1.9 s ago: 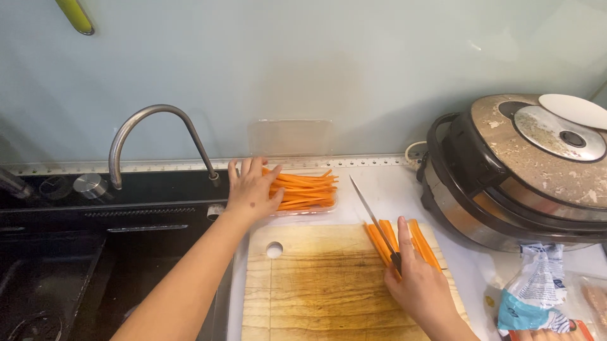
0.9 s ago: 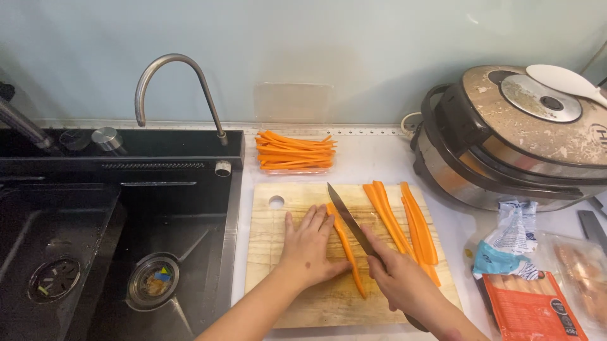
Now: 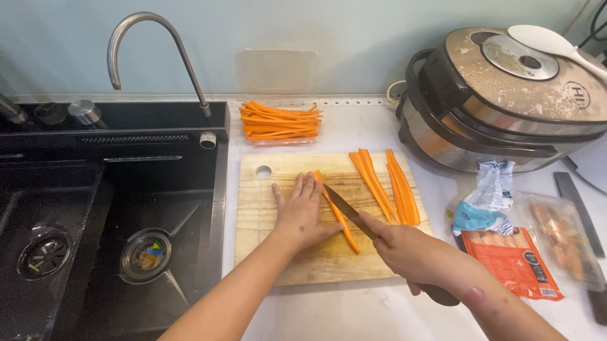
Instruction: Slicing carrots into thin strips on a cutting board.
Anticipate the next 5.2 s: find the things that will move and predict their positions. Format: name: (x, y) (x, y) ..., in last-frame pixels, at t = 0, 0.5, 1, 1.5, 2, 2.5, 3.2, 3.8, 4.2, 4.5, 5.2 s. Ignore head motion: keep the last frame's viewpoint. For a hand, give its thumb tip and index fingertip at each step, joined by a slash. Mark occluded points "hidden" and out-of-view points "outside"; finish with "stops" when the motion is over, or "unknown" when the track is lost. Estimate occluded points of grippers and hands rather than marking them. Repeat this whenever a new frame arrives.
kitchen knife with dark handle: (370, 233) (418, 290) (376, 220) (349, 207) (373, 232) (426, 256) (360, 179) (379, 157) (378, 169) (349, 187) (352, 216)
long carrot slice: (339, 216) (336, 213) (340, 212) (339, 216) (341, 211) (337, 213) (335, 187) (290, 116) hidden hidden hidden
long carrot slice: (371, 185) (371, 185) (371, 185) (371, 185) (371, 185) (371, 185) (371, 185) (370, 187) (363, 189) (335, 217) (335, 218)
left hand: (340, 230)/(314, 179) (341, 233)/(314, 180) (342, 230)/(312, 180) (340, 228)/(312, 180) (340, 228)/(312, 180) (312, 209)/(311, 174) (297, 181)/(300, 169) (280, 124)/(272, 107) (334, 183)/(330, 165) (322, 214)/(320, 190) (338, 231)/(319, 187)
right hand: (378, 240)/(362, 213) (446, 310)/(413, 277) (377, 229)/(366, 200) (350, 213)/(340, 187) (380, 236)/(359, 209) (431, 263)/(406, 237) (351, 210)/(378, 158) (362, 186)/(394, 135) (363, 184)/(391, 150) (332, 208)/(358, 163) (352, 226)/(348, 196)

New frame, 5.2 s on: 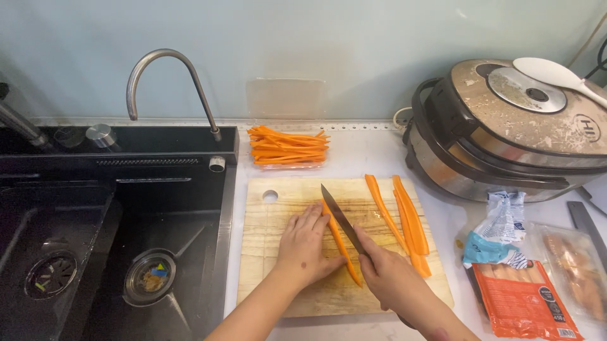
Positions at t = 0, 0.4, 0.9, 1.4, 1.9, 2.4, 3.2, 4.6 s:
kitchen knife with dark handle: (358, 246) (352, 237) (374, 269) (421, 324) (388, 256) (350, 240) (386, 282) (399, 183)
long carrot slice: (341, 245) (344, 247) (342, 241) (341, 235) (341, 239) (343, 243) (340, 231) (299, 144)
left hand: (344, 261)/(325, 214) (344, 262)/(324, 211) (344, 260)/(322, 210) (345, 260)/(322, 208) (319, 213)/(313, 213) (320, 210)/(312, 211) (318, 206)/(313, 210) (293, 150)/(287, 131)
right hand: (358, 258)/(354, 225) (359, 246)/(348, 217) (379, 277)/(362, 244) (443, 340)/(407, 295) (387, 268)/(377, 232) (356, 250)/(344, 219) (402, 292)/(374, 255) (384, 197)/(407, 167)

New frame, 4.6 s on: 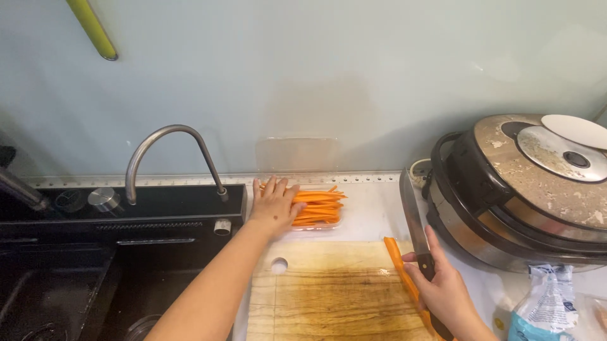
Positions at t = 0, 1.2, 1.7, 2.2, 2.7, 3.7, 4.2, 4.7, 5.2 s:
kitchen knife with dark handle: (422, 248) (394, 327) (388, 332) (387, 330) outside (386, 338) outside outside outside
long carrot slice: (407, 278) (366, 334) (368, 329) (370, 331) (367, 325) (368, 332) (369, 327) (366, 320) (370, 331)
left hand: (302, 206)/(296, 184) outside/(345, 290) outside/(348, 287) outside/(343, 284) outside/(345, 283) outside/(341, 281) (367, 340)/(339, 278) (371, 339)/(339, 277) (344, 309)/(352, 267)
right hand: (405, 264)/(429, 228) outside/(389, 297) outside/(382, 304) outside/(379, 299) outside outside/(378, 307) outside/(387, 319) outside outside

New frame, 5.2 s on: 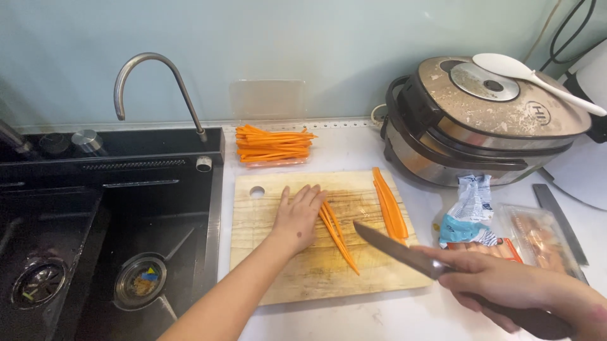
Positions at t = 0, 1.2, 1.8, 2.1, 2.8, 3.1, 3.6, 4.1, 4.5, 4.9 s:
kitchen knife with dark handle: (432, 268) (350, 136) (399, 189) (376, 190) (360, 215) (345, 217) (333, 213) (367, 246) (407, 270) (337, 214)
long carrot slice: (337, 235) (282, 134) hidden hidden hidden hidden hidden hidden hidden hidden
wide carrot slice: (390, 206) (390, 206) (381, 193) (353, 192) (326, 214) (324, 218) (322, 216) (323, 216) stops
left hand: (316, 222)/(322, 190) (258, 133)/(261, 130) (338, 203)/(348, 190) (357, 221)/(343, 204) (313, 213)/(304, 189) (325, 232)/(306, 192) stops
right hand: (442, 285)/(413, 256) (342, 155)/(361, 116) (385, 203)/(412, 168) (358, 204)/(384, 174) (359, 228)/(361, 194) (347, 229)/(339, 195) (335, 224)/(327, 192) (377, 256)/(355, 224) (411, 281)/(385, 247) (340, 223)/(330, 195)

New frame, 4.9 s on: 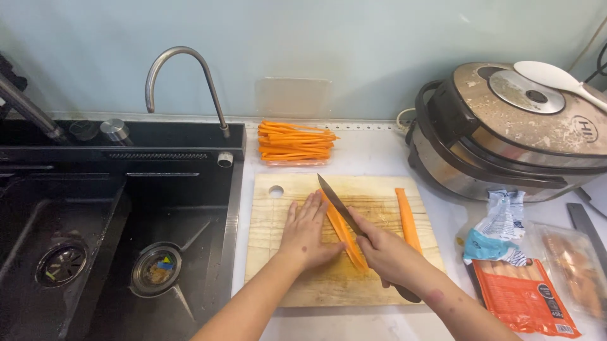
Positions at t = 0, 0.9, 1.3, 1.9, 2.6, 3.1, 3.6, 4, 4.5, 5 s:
kitchen knife with dark handle: (357, 228) (397, 275) (452, 313) (356, 225) (384, 259) (441, 319) (368, 232) (350, 224) (351, 224) (369, 241)
right hand: (359, 239)/(350, 207) (405, 284)/(384, 248) (462, 326)/(431, 293) (359, 233)/(348, 204) (392, 267)/(368, 233) (449, 329)/(419, 288) (366, 241)/(358, 210) (353, 232)/(343, 204) (356, 229)/(342, 201) (375, 247)/(358, 218)

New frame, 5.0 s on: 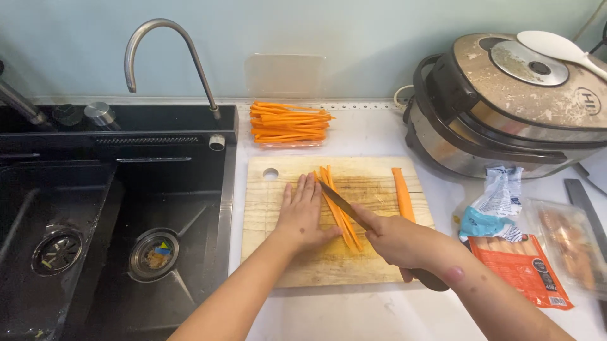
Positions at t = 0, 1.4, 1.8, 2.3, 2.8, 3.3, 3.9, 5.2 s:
kitchen knife with dark handle: (367, 226) (430, 233) (355, 205) (347, 181) (350, 216) (337, 201) stops
wide carrot slice: (339, 210) (339, 221) (335, 222) (324, 204) (320, 172) (301, 116) (292, 120) (304, 119)
left hand: (340, 232)/(314, 181) (317, 212)/(340, 193) (317, 218)/(317, 208) (311, 226)/(308, 205) (289, 180)/(296, 171) (289, 122)/(288, 115) (295, 141)/(282, 105) (301, 140)/(294, 102)
right hand: (373, 233)/(356, 204) (422, 245)/(415, 233) (343, 231)/(353, 189) (334, 204)/(347, 151) (362, 230)/(358, 203) (310, 122)/(314, 94) (308, 125)/(302, 110) (320, 135)/(328, 110)

